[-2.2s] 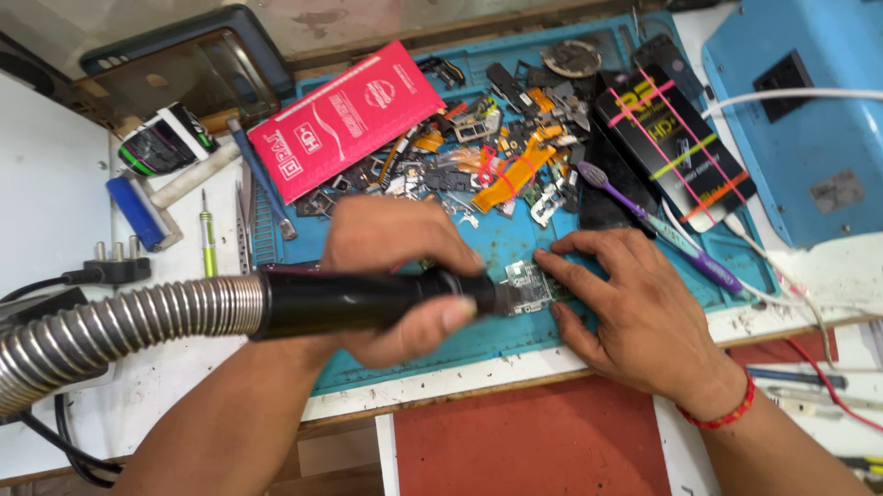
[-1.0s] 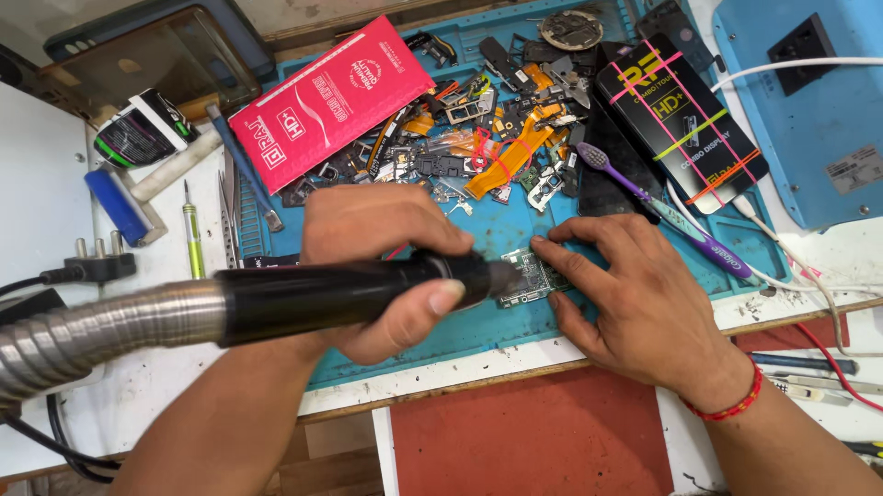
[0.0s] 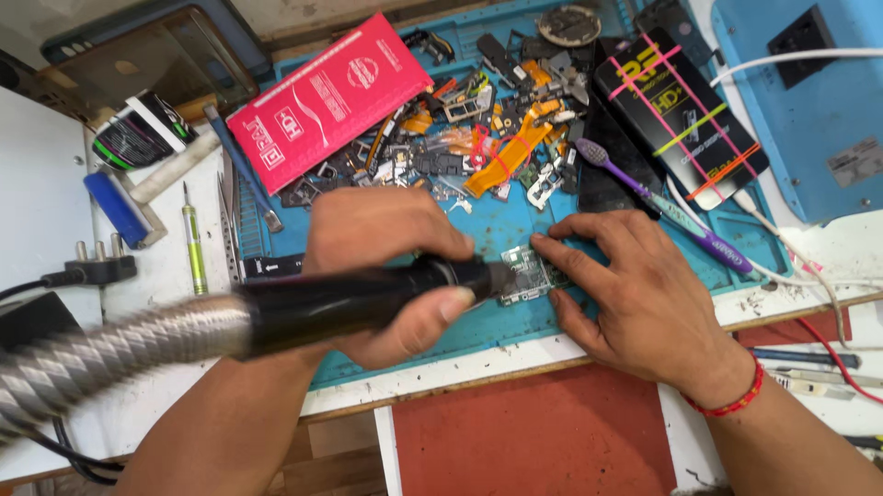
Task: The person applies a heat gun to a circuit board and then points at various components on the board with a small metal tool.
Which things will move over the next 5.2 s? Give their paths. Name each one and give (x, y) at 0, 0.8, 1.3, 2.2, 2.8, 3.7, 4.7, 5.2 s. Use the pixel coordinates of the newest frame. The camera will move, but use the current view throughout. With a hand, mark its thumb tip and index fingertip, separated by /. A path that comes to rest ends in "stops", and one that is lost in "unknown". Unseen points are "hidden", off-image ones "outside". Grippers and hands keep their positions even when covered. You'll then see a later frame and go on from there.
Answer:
black hot air gun with hose: (366, 299) (363, 317) (357, 314) (354, 313) (347, 318) (363, 309) (357, 317) (360, 325)
left hand: (461, 317)/(459, 271) (457, 311)/(459, 265) (453, 317)/(456, 266) (449, 323)/(453, 273) (443, 314)/(454, 267) (456, 312)/(455, 266) (452, 321)/(456, 266) (458, 336)/(463, 273)

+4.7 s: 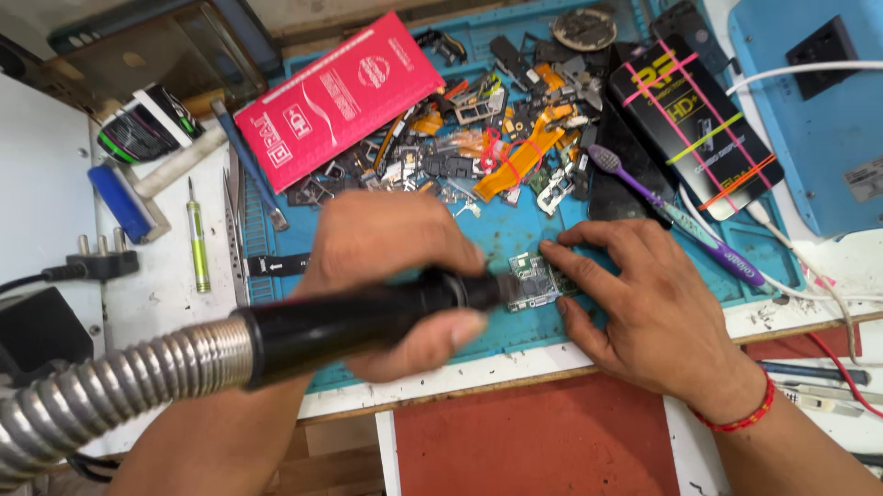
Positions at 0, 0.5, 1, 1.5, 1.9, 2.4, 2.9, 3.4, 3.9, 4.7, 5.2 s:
black hot air gun with hose: (370, 320) (373, 328) (368, 318) (381, 321) (367, 297) (363, 299) (378, 314) (376, 322) (373, 324) (392, 306) (389, 323)
left hand: (466, 326)/(471, 270) (472, 342)/(477, 278) (462, 332)/(467, 275) (477, 330)/(474, 267) (472, 310)/(466, 265) (470, 312)/(468, 264) (475, 332)/(473, 283) (474, 332)/(476, 282) (469, 329)/(471, 278) (482, 301)/(484, 253) (484, 324)/(485, 260)
right hand: (563, 305)/(545, 246) (568, 302)/(550, 243) (567, 302)/(548, 245) (566, 300)/(547, 243) (566, 303)/(548, 247) (566, 303)/(548, 247) (566, 303)/(547, 247) (565, 304)/(546, 245) (567, 302)/(548, 245) (567, 297)/(562, 231) (567, 295)/(562, 232)

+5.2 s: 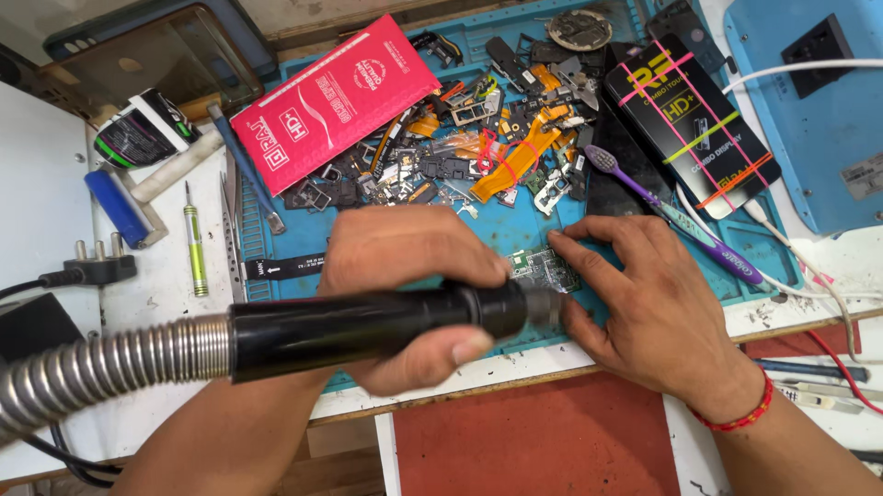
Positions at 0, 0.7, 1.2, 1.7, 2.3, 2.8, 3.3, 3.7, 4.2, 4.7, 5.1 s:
black hot air gun with hose: (384, 328) (389, 322) (385, 323) (391, 296) (381, 348) (373, 353) (386, 372) (360, 389) (373, 395) (370, 384) (347, 389)
left hand: (478, 328)/(479, 264) (478, 331)/(486, 268) (476, 330)/(480, 267) (475, 307)/(476, 250) (393, 327)/(425, 302) (421, 323)/(436, 305) (422, 345)/(433, 320) (408, 361)/(421, 329) (406, 364)/(423, 329) (395, 348)/(413, 320) (381, 353)/(400, 322)
right hand: (562, 298)/(556, 235) (563, 305)/(555, 234) (560, 304)/(555, 234) (561, 307)/(553, 249) (576, 308)/(563, 258) (572, 296)/(562, 243) (572, 307)/(553, 252) (551, 319)/(532, 259) (565, 317)/(535, 265) (558, 314)/(542, 254) (553, 306)/(541, 250)

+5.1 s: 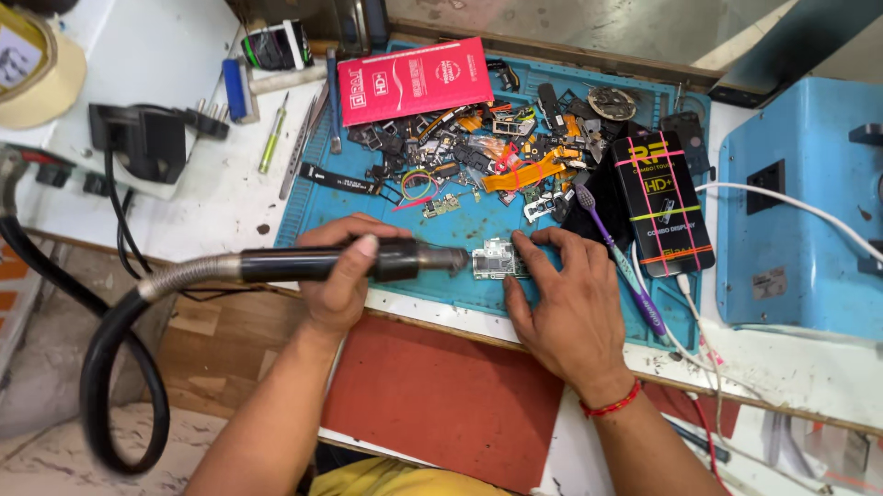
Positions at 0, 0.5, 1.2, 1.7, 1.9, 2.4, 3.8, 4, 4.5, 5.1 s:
black hot air gun with hose: (338, 262) (353, 269) (333, 271) (351, 270) (356, 275) (354, 270) (332, 263) (331, 265) (327, 263) (349, 270)
left hand: (373, 246)/(395, 238) (383, 250)/(405, 243) (354, 253)/(388, 253) (382, 246)/(401, 236) (391, 255)/(407, 239) (399, 252)/(409, 235) (375, 248)/(391, 236) (372, 247)/(389, 231) (369, 250)/(389, 234) (383, 253)/(399, 243)

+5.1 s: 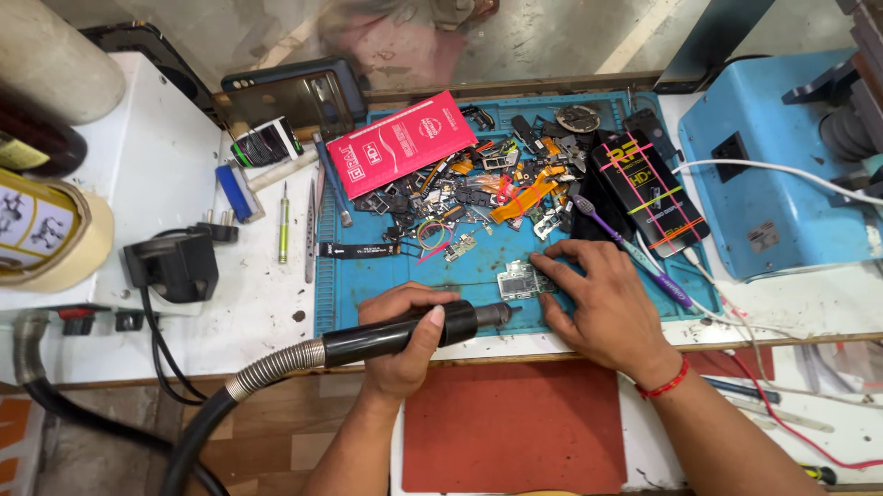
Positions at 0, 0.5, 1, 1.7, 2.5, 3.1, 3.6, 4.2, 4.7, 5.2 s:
black hot air gun with hose: (406, 335) (408, 339) (404, 338) (408, 334) (396, 329) (398, 329) (402, 333) (426, 344) (399, 345) (410, 345)
left hand: (433, 310)/(443, 296) (432, 310)/(440, 293) (431, 307)/(436, 293) (434, 309)/(448, 300) (424, 302)/(436, 294) (429, 305)/(440, 293) (432, 308)/(440, 292) (457, 323)/(459, 300) (438, 325)/(445, 303) (434, 318)/(443, 298)

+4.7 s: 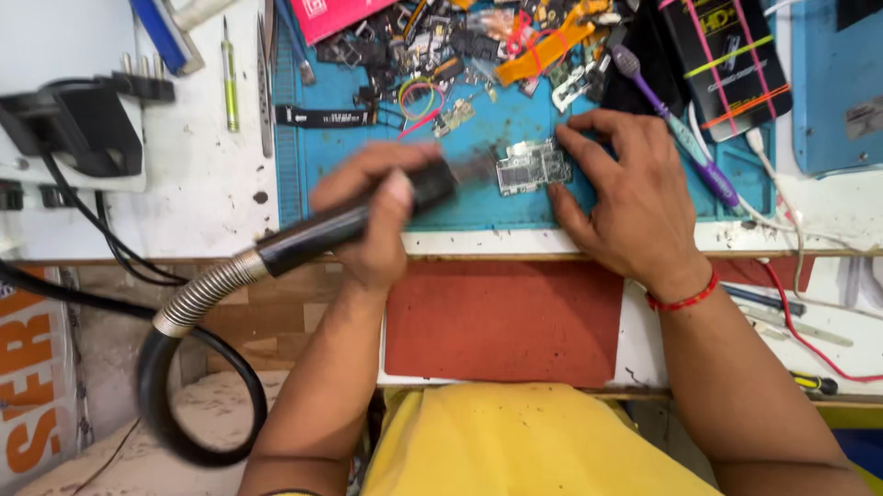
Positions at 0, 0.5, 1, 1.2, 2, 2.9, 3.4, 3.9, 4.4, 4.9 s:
black hot air gun with hose: (366, 216) (380, 217) (377, 199) (372, 192) (398, 186) (391, 191) (378, 198) (408, 196) (401, 199) (412, 206)
left hand: (414, 194)/(427, 167) (409, 185)/(423, 160) (420, 164)/(430, 139) (420, 162)/(426, 134) (441, 164)/(451, 144) (442, 171)/(456, 152) (433, 172)/(439, 147) (462, 183)/(462, 141) (452, 179)/(453, 137) (461, 188)/(464, 150)
right hand: (556, 188)/(562, 133) (556, 185)/(562, 125) (565, 176)/(558, 122) (567, 177)/(558, 119) (570, 175)/(565, 120) (566, 176)/(564, 121) stops

